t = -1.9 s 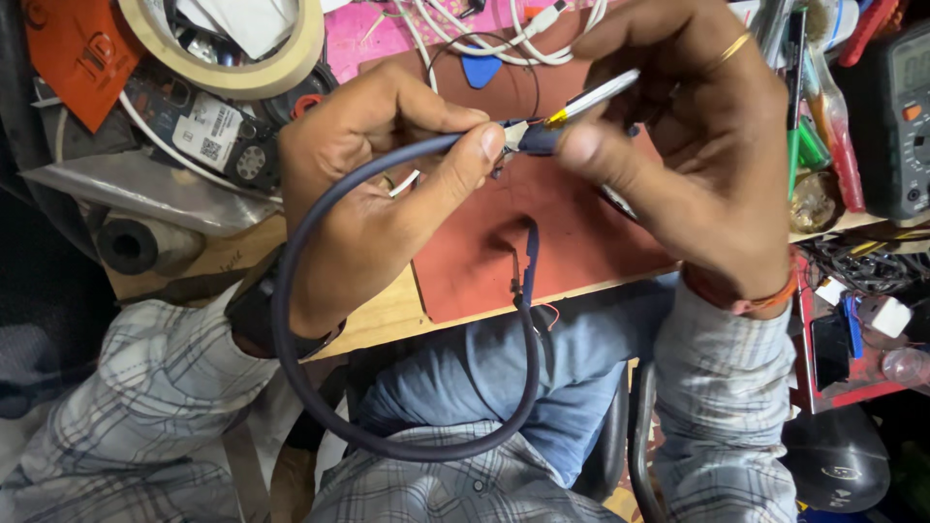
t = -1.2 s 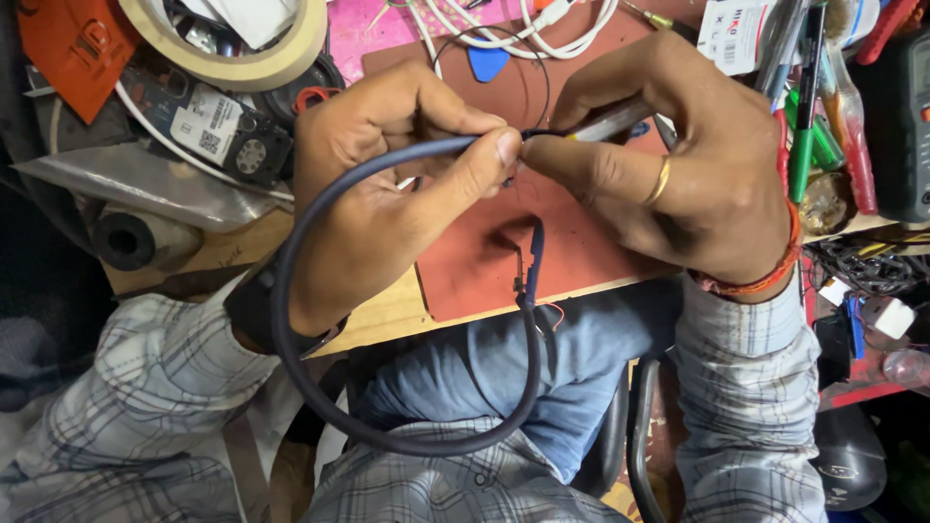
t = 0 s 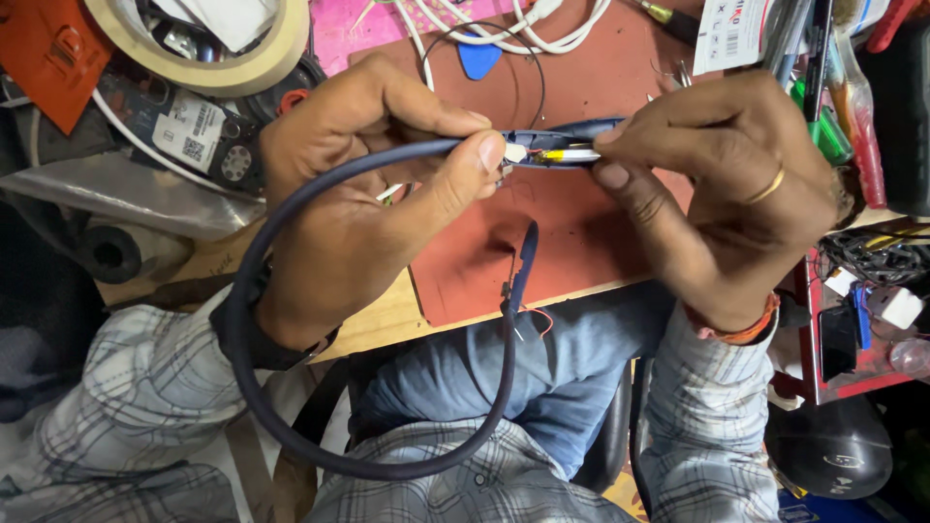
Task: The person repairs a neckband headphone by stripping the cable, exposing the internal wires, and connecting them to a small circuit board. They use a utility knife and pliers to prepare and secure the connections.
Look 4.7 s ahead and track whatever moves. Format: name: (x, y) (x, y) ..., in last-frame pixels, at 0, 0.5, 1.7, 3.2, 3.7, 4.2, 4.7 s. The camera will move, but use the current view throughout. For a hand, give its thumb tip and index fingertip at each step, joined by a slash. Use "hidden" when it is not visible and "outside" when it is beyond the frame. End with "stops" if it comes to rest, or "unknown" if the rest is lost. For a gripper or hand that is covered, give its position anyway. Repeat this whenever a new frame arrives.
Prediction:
navy neckband headphone: (237, 327) (237, 322) (239, 335) (268, 320) (264, 317) (264, 320) (255, 310)
left hand: (487, 148)/(465, 128) (490, 141)/(472, 121) (482, 128)/(459, 119) (502, 161)/(490, 148) (500, 161)/(479, 161) (482, 178)/(466, 166) (469, 163)/(465, 159)
right hand: (606, 155)/(627, 145) (616, 174)/(626, 172) (576, 173)/(594, 163) (542, 152)/(529, 120) (546, 159)/(526, 125) (527, 180)/(519, 144) (519, 173)/(503, 134)

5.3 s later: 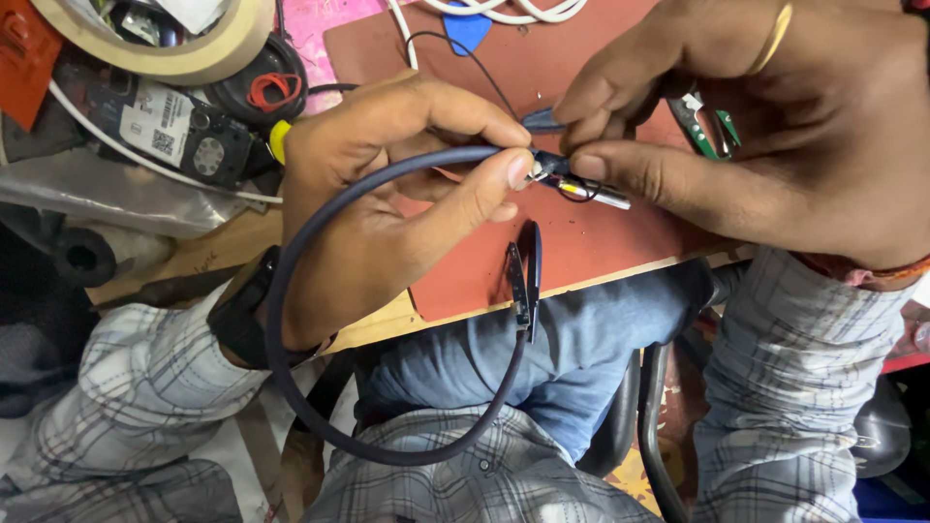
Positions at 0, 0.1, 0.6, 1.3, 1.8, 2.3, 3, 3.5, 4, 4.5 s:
navy neckband headphone: (273, 320) (274, 324) (272, 327) (272, 330) (274, 328) (285, 318) (288, 323) (293, 325) (286, 310) (271, 325)
left hand: (513, 156)/(518, 136) (513, 161)/(518, 141) (514, 166)/(514, 141) (531, 185)/(520, 149) (519, 179)/(513, 137) (514, 158)/(519, 129) (510, 163)/(513, 150) (515, 158)/(519, 149) (538, 175)/(538, 145) (537, 183)/(546, 160)
right hand: (599, 156)/(589, 105) (594, 154)/(593, 95) (576, 145)/(628, 91) (569, 157)/(597, 34) (581, 194)/(642, 137) (595, 170)/(628, 165) (562, 160)/(584, 141) (561, 158)/(584, 140) (579, 141)/(611, 127) (571, 175)/(595, 153)

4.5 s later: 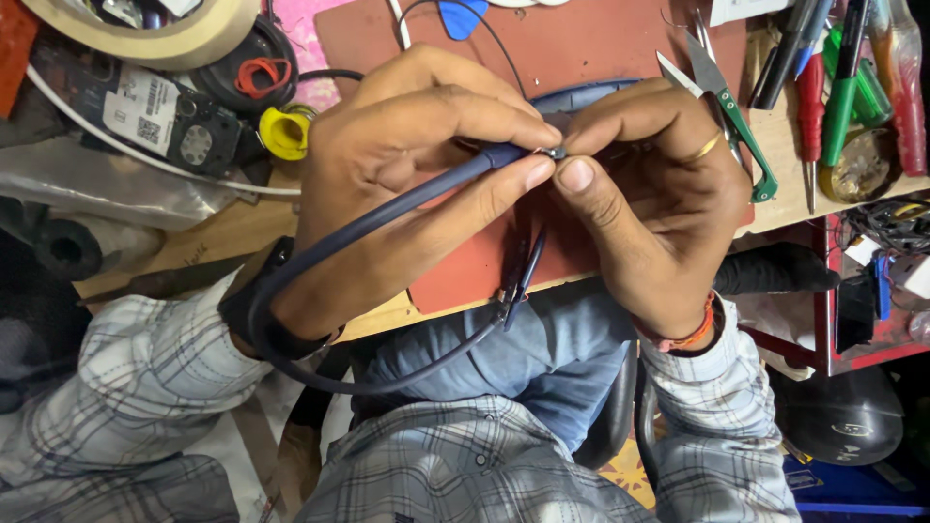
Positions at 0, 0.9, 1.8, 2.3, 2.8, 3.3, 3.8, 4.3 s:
navy neckband headphone: (259, 312) (266, 329) (246, 318) (247, 322) (244, 322) (245, 325) (235, 324) (250, 315)
green-handled snips: (725, 112) (725, 128) (584, 194) (578, 195) (577, 192) (715, 75) (652, 46) (652, 46)
left hand: (531, 167)/(540, 142) (536, 172)/(544, 152) (532, 194)/(543, 165) (533, 194)/(544, 165) (537, 189)/(542, 165) (546, 202)/(552, 173) (548, 223)/(560, 173) (518, 187)/(531, 138)
right hand: (566, 159)/(591, 136) (722, 157)/(753, 146) (559, 224)/(594, 202) (554, 223)/(589, 205) (566, 209)/(589, 211) (693, 85)/(726, 60) (584, 171)/(612, 140) (606, 177)/(626, 158)

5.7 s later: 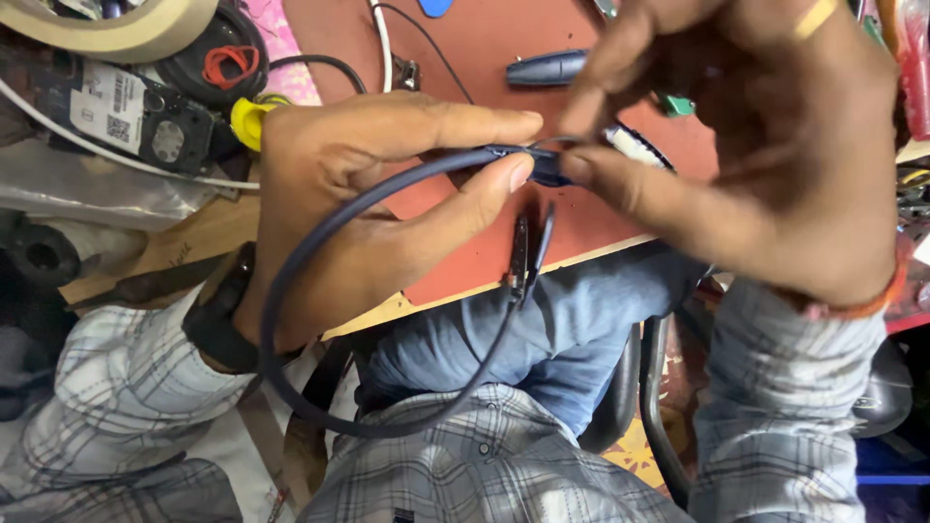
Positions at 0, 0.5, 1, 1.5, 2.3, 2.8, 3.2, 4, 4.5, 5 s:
navy neckband headphone: (267, 327) (292, 345) (258, 339) (179, 315) (229, 313) (228, 311) (234, 310) (225, 299) stops
left hand: (513, 176)/(523, 123) (484, 157)/(485, 125) (436, 113)/(434, 94) (432, 61)/(426, 57) (445, 81)/(438, 64) (441, 64)/(442, 74) (457, 71)/(461, 68) (466, 93)/(459, 72) (458, 86)/(451, 65) (456, 93)/(454, 72)
right hand: (577, 151)/(625, 47) (585, 156)/(569, 107) (600, 106)/(574, 75) (588, 130)/(667, 72) (576, 58)/(611, 15) (467, 134)/(494, 90) (488, 86)/(527, 46) (574, 101)/(621, 63) (573, 105)/(605, 115) (554, 89)/(562, 94)

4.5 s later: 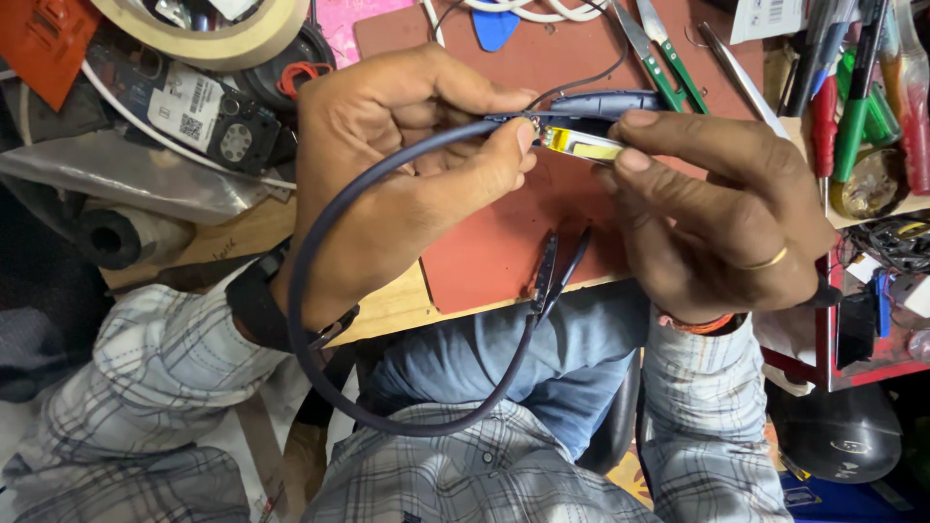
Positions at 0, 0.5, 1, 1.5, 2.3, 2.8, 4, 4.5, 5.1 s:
navy neckband headphone: (295, 298) (297, 299) (304, 297) (306, 296) (317, 300) (319, 297) (336, 299) (334, 300) (343, 297)
left hand: (521, 133)/(517, 115) (520, 139)/(520, 121) (532, 127)/(532, 109) (538, 136)/(543, 124) (535, 129)/(544, 131) (531, 115)/(542, 115) (538, 117)/(537, 128) (538, 108)/(546, 116) (533, 121)/(532, 120)
right hand: (613, 155)/(645, 168) (601, 142)/(611, 149) (599, 159)/(621, 150) (557, 154)/(592, 126) (567, 147)/(588, 132) (569, 155)/(574, 136) (578, 129)/(580, 130) (575, 134)/(615, 110) (570, 138)/(628, 73)

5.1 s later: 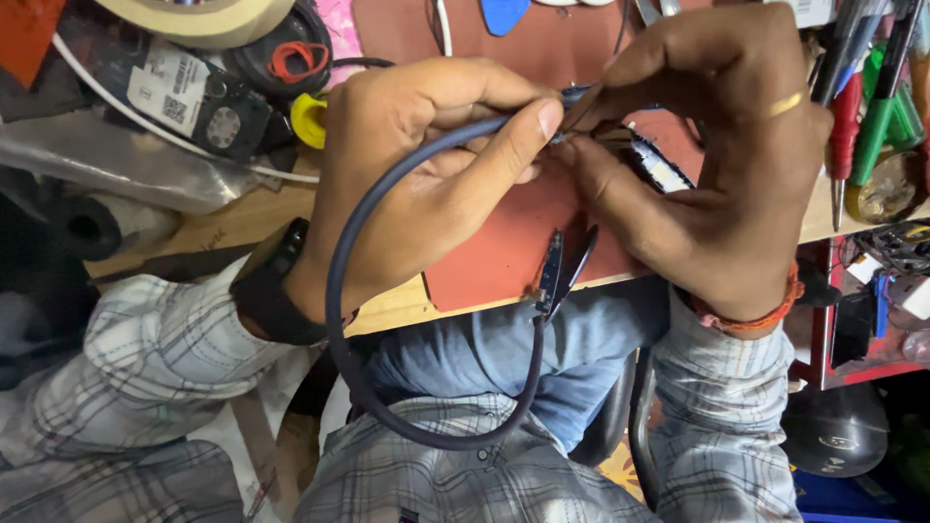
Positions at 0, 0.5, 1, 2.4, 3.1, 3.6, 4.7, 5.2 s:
navy neckband headphone: (333, 298) (340, 297) (324, 289) (307, 282) (308, 280) (286, 254) (299, 274) (291, 261)
navy casing cover with white padding inside: (658, 166) (658, 166) hidden hidden hidden (690, 180) (673, 121) (694, 169)
left hand: (539, 115)/(538, 113) (549, 132)/(561, 100) (550, 138)/(563, 96) (554, 133)/(541, 104) (558, 137)/(552, 109) (521, 123)/(517, 102) (550, 128)/(548, 101) (526, 110)/(522, 87)
right hand: (577, 134)/(644, 66) (586, 145)/(668, 51) (595, 113)/(608, 66) (649, 147)/(685, 143) (634, 147)/(695, 121) (675, 208)/(712, 172) (707, 134)/(739, 114) (730, 184)/(755, 166)

